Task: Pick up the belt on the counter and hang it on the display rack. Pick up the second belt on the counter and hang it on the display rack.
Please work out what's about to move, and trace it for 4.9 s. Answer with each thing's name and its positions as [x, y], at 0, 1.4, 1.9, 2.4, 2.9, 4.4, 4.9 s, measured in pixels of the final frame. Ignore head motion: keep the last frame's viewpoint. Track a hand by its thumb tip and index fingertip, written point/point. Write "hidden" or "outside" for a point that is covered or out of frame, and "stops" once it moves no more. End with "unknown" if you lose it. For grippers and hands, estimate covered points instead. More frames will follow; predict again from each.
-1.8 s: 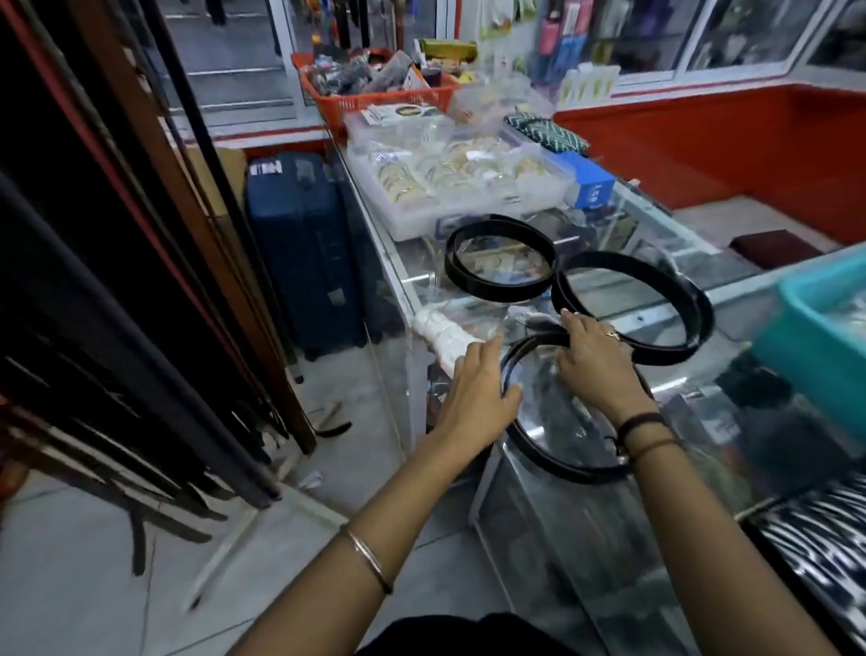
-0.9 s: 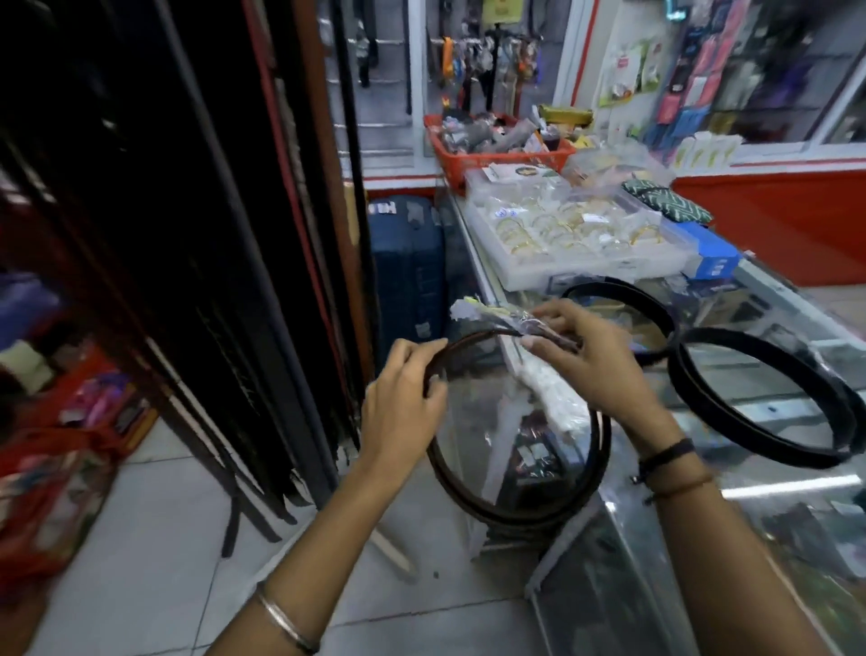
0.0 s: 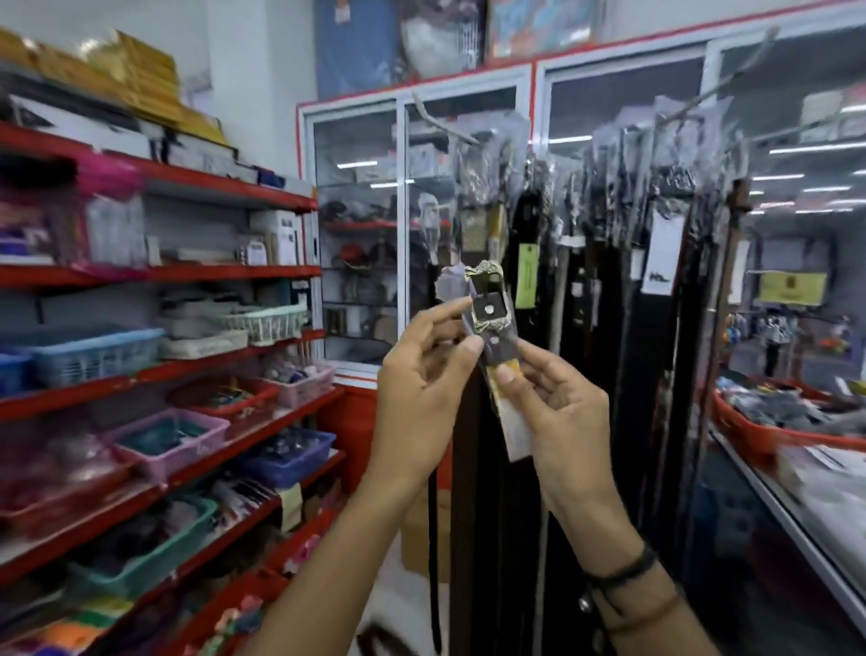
dark brown belt with ornate buckle: [501, 392] [436, 313] [463, 391] stops
left hand: [473, 338]/[475, 301] [424, 170]/[421, 149] [461, 248]/[466, 228] [827, 509]/[829, 490] outside outside [853, 370]/[864, 382]
right hand: [496, 368]/[501, 335] [432, 176]/[430, 171] [512, 253]/[514, 220] outside outside outside outside

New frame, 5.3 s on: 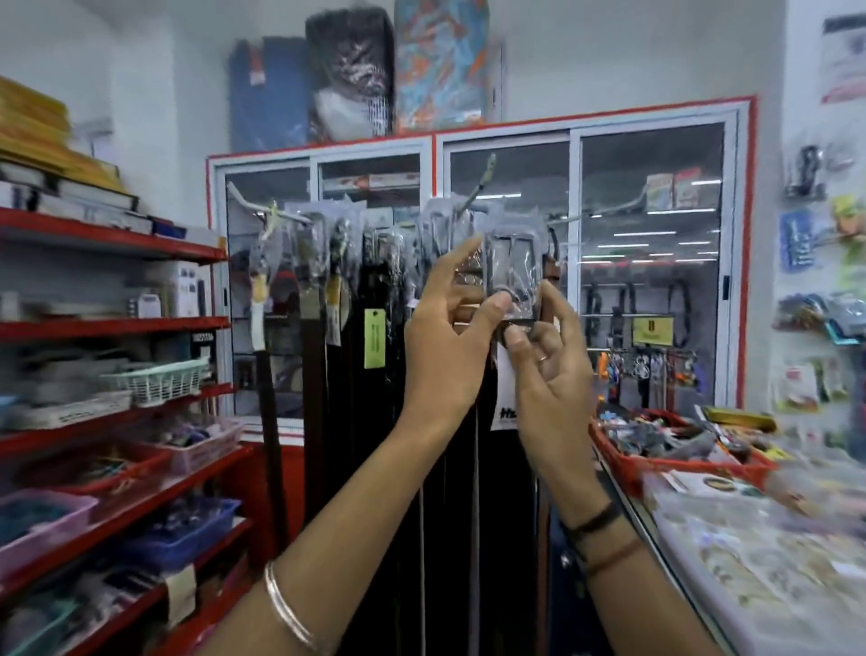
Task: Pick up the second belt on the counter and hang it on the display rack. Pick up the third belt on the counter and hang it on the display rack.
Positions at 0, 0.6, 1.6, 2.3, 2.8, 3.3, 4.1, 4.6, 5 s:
black belt with white tag: [511, 406] [497, 362] [491, 336] [491, 336] [491, 336] [491, 336] [491, 336] hidden hidden
black belt with yellow sticker: outside outside outside outside outside outside [701, 568] [551, 345] [512, 353]
left hand: [506, 293]/[491, 239] [485, 200]/[472, 163] [543, 387]/[552, 364] outside outside outside [693, 458]/[670, 441] [535, 281]/[500, 250] [490, 205]/[482, 160]
right hand: [512, 326]/[540, 278] [493, 239]/[528, 194] [605, 399]/[601, 368] outside outside outside [668, 525]/[693, 454] [526, 336]/[546, 273] [509, 243]/[525, 195]

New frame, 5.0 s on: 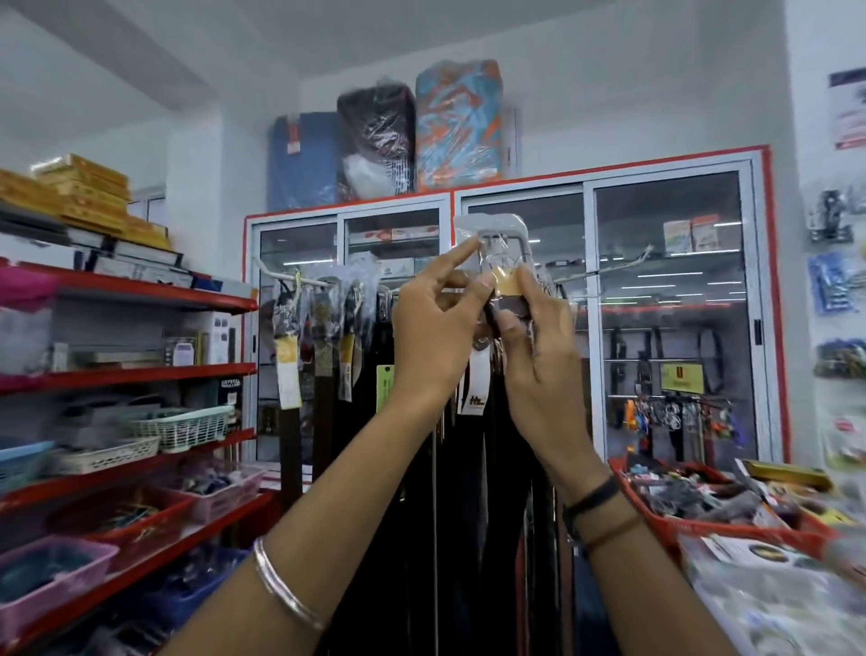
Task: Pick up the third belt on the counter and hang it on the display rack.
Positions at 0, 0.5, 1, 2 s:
black belt with yellow sticker: [507, 419] [505, 425] [473, 448] [473, 448]
left hand: [488, 274]/[480, 233] [477, 285]/[468, 250] [471, 337]/[463, 280] [272, 364]/[271, 322]
right hand: [506, 309]/[521, 264] [499, 322]/[513, 280] [479, 366]/[491, 315] [290, 468]/[288, 418]

